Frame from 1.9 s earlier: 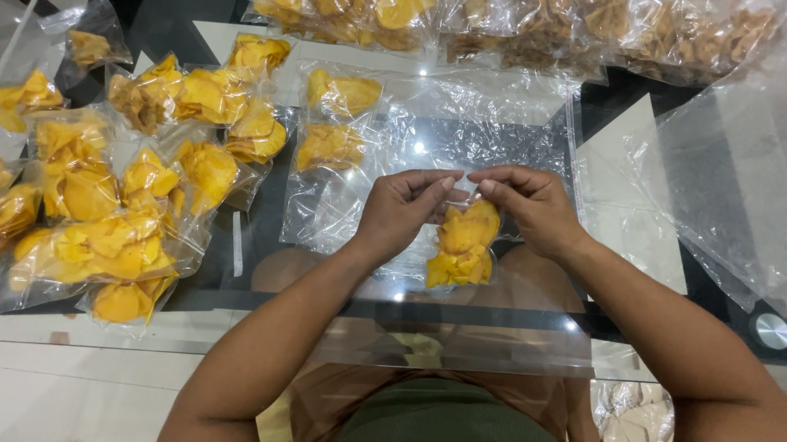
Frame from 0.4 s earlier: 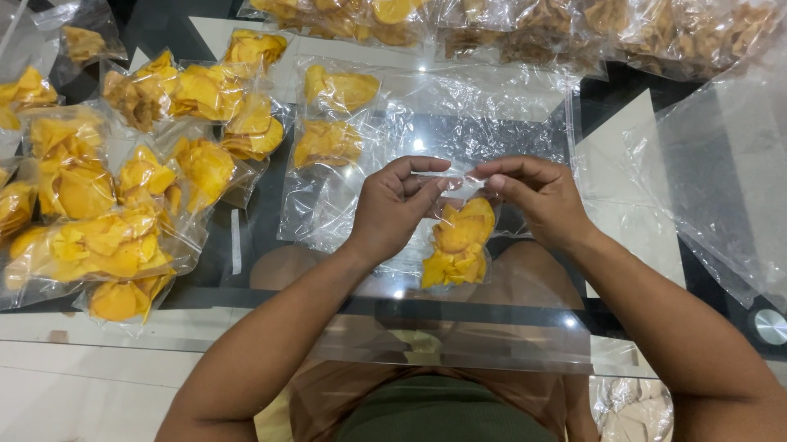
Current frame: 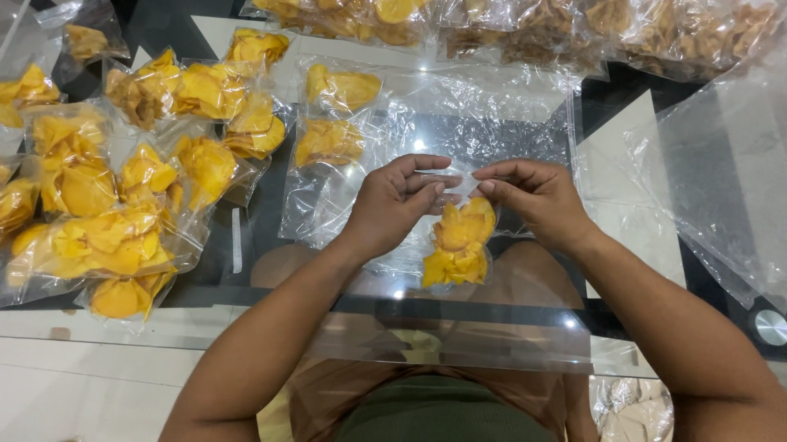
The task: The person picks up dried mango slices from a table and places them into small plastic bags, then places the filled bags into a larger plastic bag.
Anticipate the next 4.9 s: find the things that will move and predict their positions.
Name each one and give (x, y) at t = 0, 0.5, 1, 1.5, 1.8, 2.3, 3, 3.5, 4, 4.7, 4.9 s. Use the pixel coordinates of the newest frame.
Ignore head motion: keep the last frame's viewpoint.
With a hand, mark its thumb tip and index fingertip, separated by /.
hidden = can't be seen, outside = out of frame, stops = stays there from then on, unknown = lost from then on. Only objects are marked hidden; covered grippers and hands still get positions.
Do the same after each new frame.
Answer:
small bag of dried mango slices: (460, 239) (463, 232) (461, 228) (461, 225) (458, 220) (459, 216) (438, 155) (434, 167) (589, 63) (589, 119) (562, 133)
left hand: (442, 188)/(452, 166) (432, 186)/(449, 172) (424, 190)/(445, 175) (437, 188)/(448, 171) (438, 189)/(445, 163) (445, 181)/(450, 176) (446, 177)/(448, 169) (463, 190)/(465, 195) (359, 116)/(350, 100) (336, 123)/(327, 111) (367, 126)/(349, 98)
right hand: (483, 187)/(477, 171) (489, 184)/(480, 167) (495, 179)/(479, 168) (493, 182)/(484, 158) (487, 188)/(480, 162) (485, 187)/(482, 172) (484, 188)/(474, 179) (474, 178)/(468, 184) (630, 78)/(626, 74) (625, 112)/(627, 112) (604, 122)/(597, 121)

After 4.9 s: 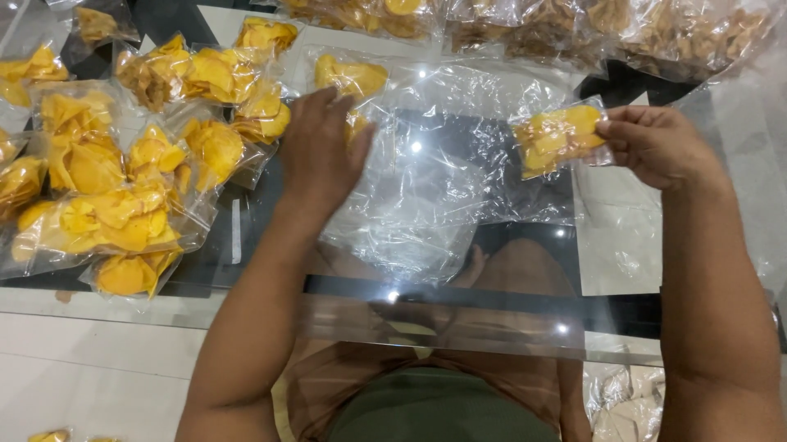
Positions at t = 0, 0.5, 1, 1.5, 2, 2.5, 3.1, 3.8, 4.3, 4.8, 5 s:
small bag of dried mango slices: (562, 138) (490, 162) (445, 191) (351, 215) (315, 221) (321, 202) (351, 168) (339, 177) stops
small bag of dried mango slices: (117, 220) (117, 220) (117, 220) (117, 220) (117, 220) (117, 220) (117, 220) (117, 220) (125, 211) (229, 163) (448, 165)
large clear plastic zip bag: (440, 140) (429, 156) (431, 165) (430, 181) (421, 185) (431, 180) (437, 146) (442, 133) (446, 141) stops
left hand: (372, 125)/(355, 98) (498, 231)/(516, 218) (502, 246)/(494, 245) (506, 270)/(501, 266) (491, 246)/(480, 242) (357, 208)/(339, 156) (387, 174)/(359, 122) (337, 165)/(296, 118) (167, 220)/(101, 183) (258, 197)/(219, 151) (457, 215)/(494, 185)
right hand: (602, 128)/(596, 127) (533, 165)/(530, 159) (502, 188)/(491, 178) (403, 212)/(399, 200) (369, 224)/(383, 225) (373, 213)/(375, 206) (512, 145)/(490, 130) (564, 127)/(610, 74) (540, 139)/(552, 104) (504, 170)/(505, 145) (526, 162)/(487, 157)

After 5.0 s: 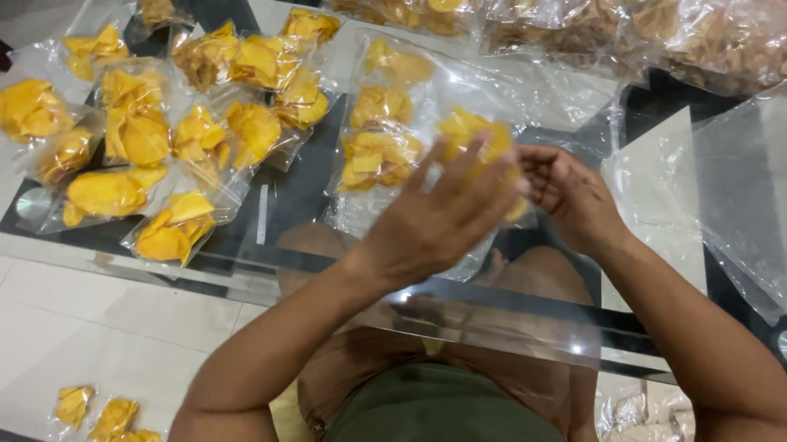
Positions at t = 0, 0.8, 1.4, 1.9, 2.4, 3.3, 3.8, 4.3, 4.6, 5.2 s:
small bag of dried mango slices: (482, 157) (501, 191) (484, 207) (482, 210) (476, 212) (478, 225) (480, 232) stops
left hand: (485, 208)/(526, 180) (496, 162)/(496, 145) (488, 168)/(488, 154) (482, 172)/(484, 161) (474, 162)/(480, 163) (473, 158)/(486, 150) (474, 158)/(484, 142) (469, 155)/(484, 143) (466, 157)/(485, 143) (474, 160)/(479, 152)
right hand: (560, 162)/(520, 156) (515, 190)/(514, 169) (499, 175)/(499, 157) (501, 176)/(499, 163) (505, 172)/(498, 160) (509, 165)/(501, 149) (506, 168)/(500, 149) (513, 162)/(504, 144) (518, 164)/(508, 147) (519, 167)/(506, 153)

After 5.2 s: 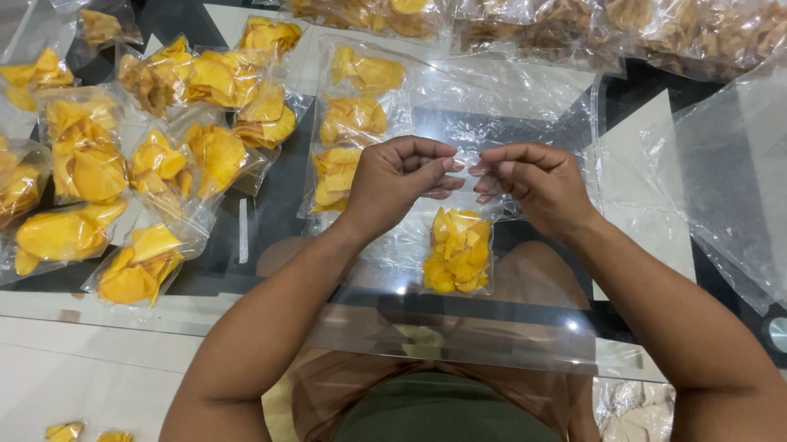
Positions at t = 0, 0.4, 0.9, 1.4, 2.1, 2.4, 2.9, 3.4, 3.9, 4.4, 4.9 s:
small bag of dried mango slices: (459, 246) (458, 245) (459, 243) (462, 238) (462, 236) (462, 234) (463, 232) (458, 225) (458, 222) (455, 218) (460, 212)

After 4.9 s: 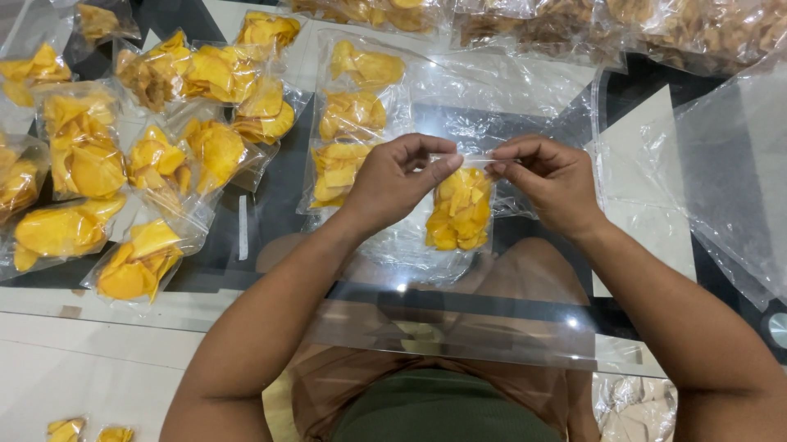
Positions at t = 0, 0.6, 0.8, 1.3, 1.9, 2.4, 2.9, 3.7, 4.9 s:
small bag of dried mango slices: (460, 207) (468, 212) (471, 207) (484, 194) (443, 129) (443, 143) (557, 62) (594, 128) (438, 95)
large clear plastic zip bag: (454, 133) (454, 133) (454, 133) (454, 133) (454, 133) (454, 133) (454, 133) (464, 126) (477, 163)
left hand: (456, 162)/(454, 148) (451, 163)/(449, 149) (453, 166)/(452, 158) (463, 175)/(462, 169) (470, 155)/(465, 153) (498, 194)/(494, 165) (443, 132)/(416, 77) (399, 106)/(370, 68) (423, 140)/(398, 90)
right hand: (495, 167)/(497, 151) (495, 167)/(487, 168) (506, 162)/(495, 164) (518, 153)/(517, 135) (492, 169)/(477, 158) (484, 162)/(484, 155) (604, 82)/(610, 66) (652, 115)/(640, 116) (479, 136)/(480, 111)

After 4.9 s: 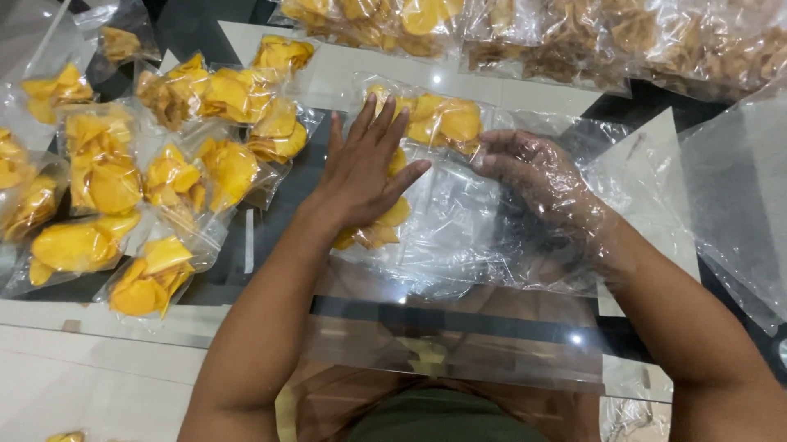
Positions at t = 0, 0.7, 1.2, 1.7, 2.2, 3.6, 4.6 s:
small bag of dried mango slices: (445, 123) (432, 113) stops
small bag of dried mango slices: (236, 95) (236, 95) (236, 95) (225, 90) (462, 201) (479, 160) (482, 171)
large clear plastic zip bag: (482, 187) (483, 185) (467, 169) stops
left hand: (430, 165)/(405, 115) (451, 190)/(425, 142) (387, 116)/(356, 87) (238, 79)/(235, 75) (434, 157)/(437, 153) (465, 201)/(467, 194) (468, 240)/(463, 236)
right hand: (484, 161)/(484, 135) (485, 174)/(502, 174) (641, 69)/(613, 82) (616, 77)/(629, 73) (508, 193)/(520, 124) (507, 197)/(502, 166) (501, 236)/(500, 232)

